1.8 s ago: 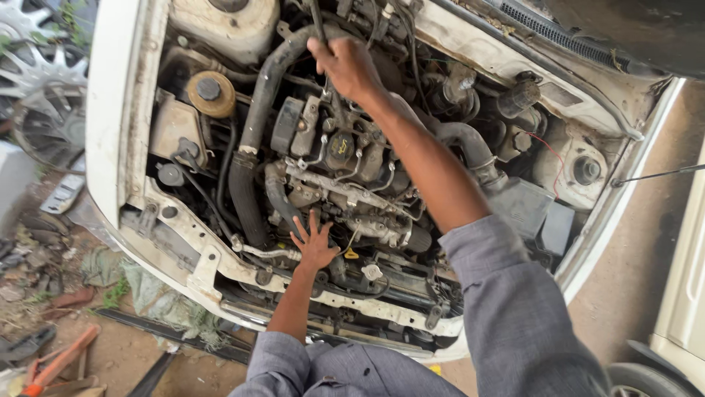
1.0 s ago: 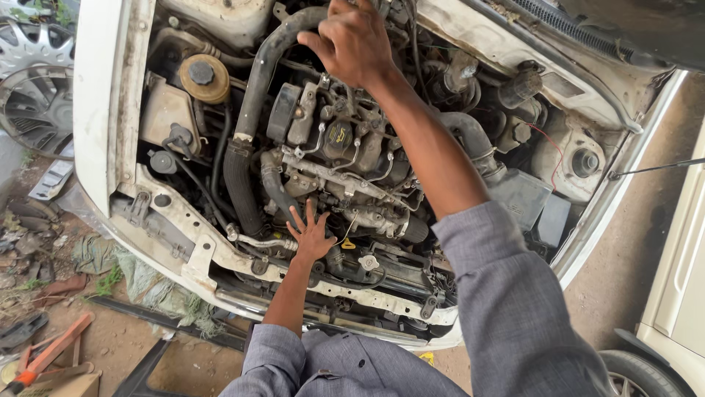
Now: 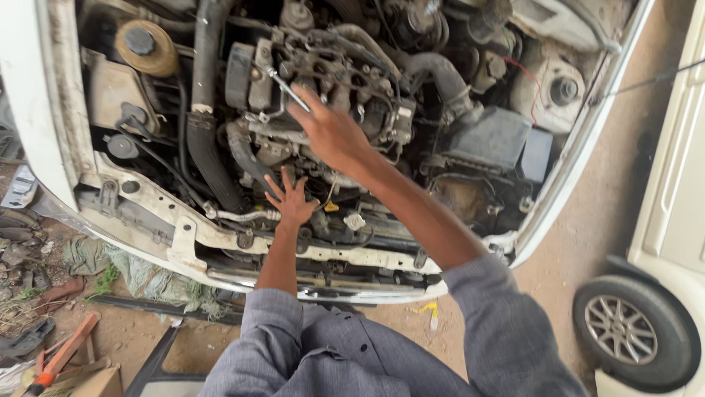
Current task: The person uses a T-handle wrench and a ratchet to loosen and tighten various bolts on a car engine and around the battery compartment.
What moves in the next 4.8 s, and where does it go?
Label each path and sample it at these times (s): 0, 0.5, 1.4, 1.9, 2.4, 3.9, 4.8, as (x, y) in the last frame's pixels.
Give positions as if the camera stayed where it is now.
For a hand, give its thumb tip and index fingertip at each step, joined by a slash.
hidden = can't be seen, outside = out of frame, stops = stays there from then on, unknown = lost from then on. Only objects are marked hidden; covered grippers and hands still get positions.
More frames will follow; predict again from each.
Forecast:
T-handle socket wrench: (302, 104) (413, 293) (383, 80) outside outside outside outside
left hand: (320, 204)/(306, 180) (318, 204)/(306, 181) (275, 170)/(244, 174) stops
right hand: (318, 125)/(296, 107) (420, 314)/(413, 306) (390, 99)/(387, 106) (368, 16)/(363, 19) (363, 23)/(356, 23) (333, 33)/(339, 29) (345, 16)/(347, 17)

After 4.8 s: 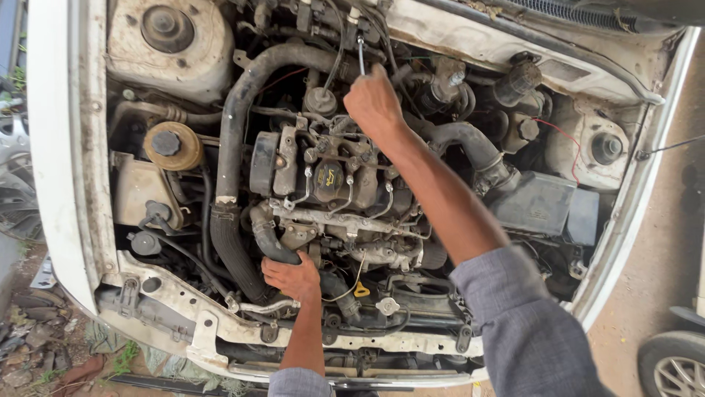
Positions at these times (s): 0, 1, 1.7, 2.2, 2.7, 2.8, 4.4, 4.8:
T-handle socket wrench: (362, 66) (350, 64) (332, 51) (339, 42) (328, 48) (325, 51) (347, 254) (383, 317)
right hand: (367, 101)/(368, 101) (359, 96)/(353, 93) (320, 66)/(320, 64) (331, 57)/(329, 47) (306, 64)/(310, 56) (308, 70)/(308, 59) (365, 307)/(361, 300) (402, 369)/(396, 354)

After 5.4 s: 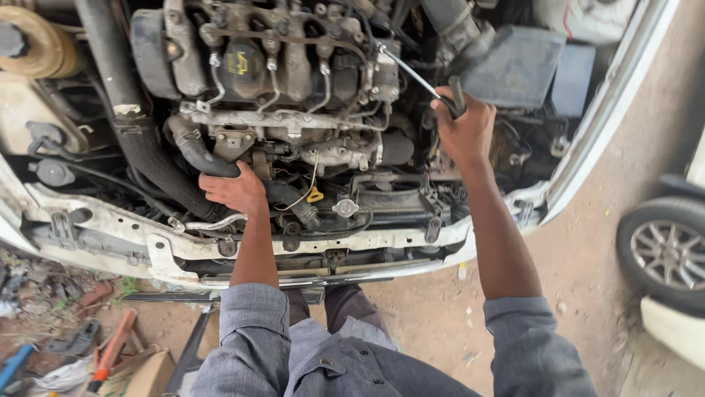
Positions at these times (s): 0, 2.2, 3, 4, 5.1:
T-handle socket wrench: (423, 84) (455, 19) (413, 121) (376, 64) (375, 34)
left hand: (242, 162)/(205, 173) (240, 161)/(203, 170) (242, 161)/(204, 170) (237, 155)/(191, 166) (409, 85)/(401, 92)
right hand: (437, 102)/(440, 91) (458, 20)/(468, 4) (428, 127)/(440, 125) (391, 30)/(443, 30) unknown

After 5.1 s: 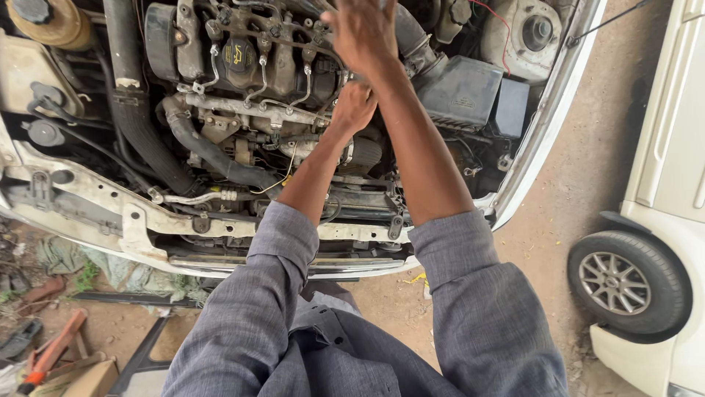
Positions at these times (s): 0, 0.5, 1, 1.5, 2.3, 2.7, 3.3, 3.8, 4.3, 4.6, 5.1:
T-handle socket wrench: (350, 44) (344, 49) (375, 83) (433, 14) (373, 41) (368, 29) (361, 17) (355, 4) outside outside outside
left hand: (376, 88)/(370, 94) (378, 68)/(366, 74) (323, 128)/(305, 113) (261, 154)/(257, 150) (263, 158)/(261, 154) stops

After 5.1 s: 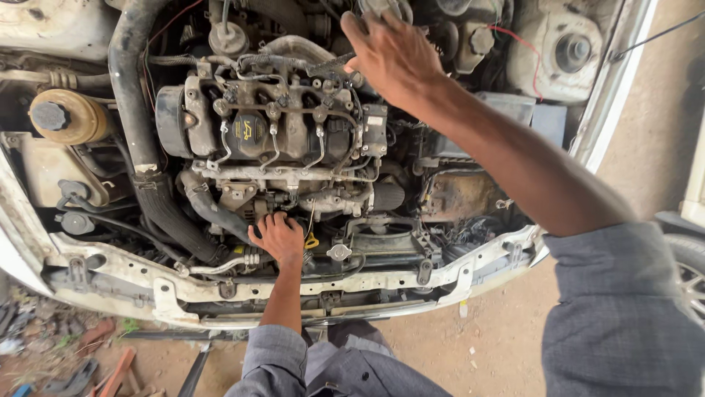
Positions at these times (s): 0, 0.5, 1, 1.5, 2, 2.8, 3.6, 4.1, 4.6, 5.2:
T-handle socket wrench: (344, 60) (351, 56) (354, 53) (379, 70) (367, 117) (351, 188) (373, 134) (355, 123) (334, 111) (334, 172)
right hand: (350, 58)/(363, 30) (355, 66)/(398, 58) (348, 66)/(389, 70) (359, 64)/(377, 44) (425, 81)/(436, 83) (372, 190)/(378, 191) (396, 134)/(408, 144) unknown

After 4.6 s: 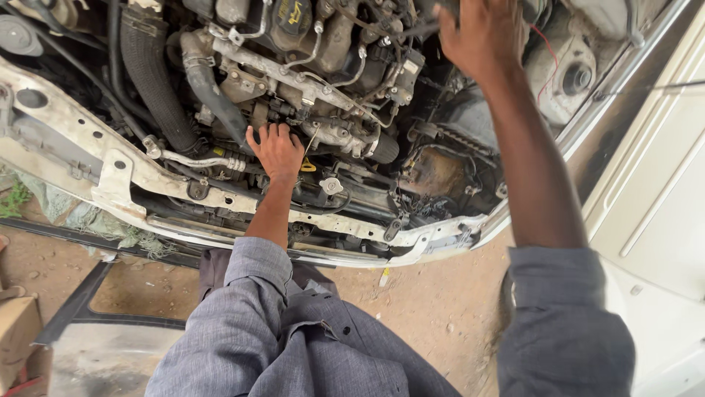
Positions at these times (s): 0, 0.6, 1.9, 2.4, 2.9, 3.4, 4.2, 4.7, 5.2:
T-handle socket wrench: (427, 30) (394, 95) (383, 74) (375, 75) (400, 83) (402, 76) (399, 64) (387, 62) (400, 60)
left hand: (288, 134)/(285, 133) (289, 133)/(285, 132) (289, 135)/(286, 133) (288, 133)/(285, 133) (301, 129)/(288, 117) (376, 92)/(378, 75) (394, 62)/(391, 53) (387, 57)/(382, 64) (394, 72)/(393, 66)
right hand: (432, 24)/(456, 1) (411, 101)/(416, 95) (399, 83)/(398, 70) (384, 85)/(386, 76) (402, 65)/(405, 85) (398, 78)/(436, 67) (387, 99)/(411, 59) (416, 55)/(390, 43) (401, 46)/(423, 11)

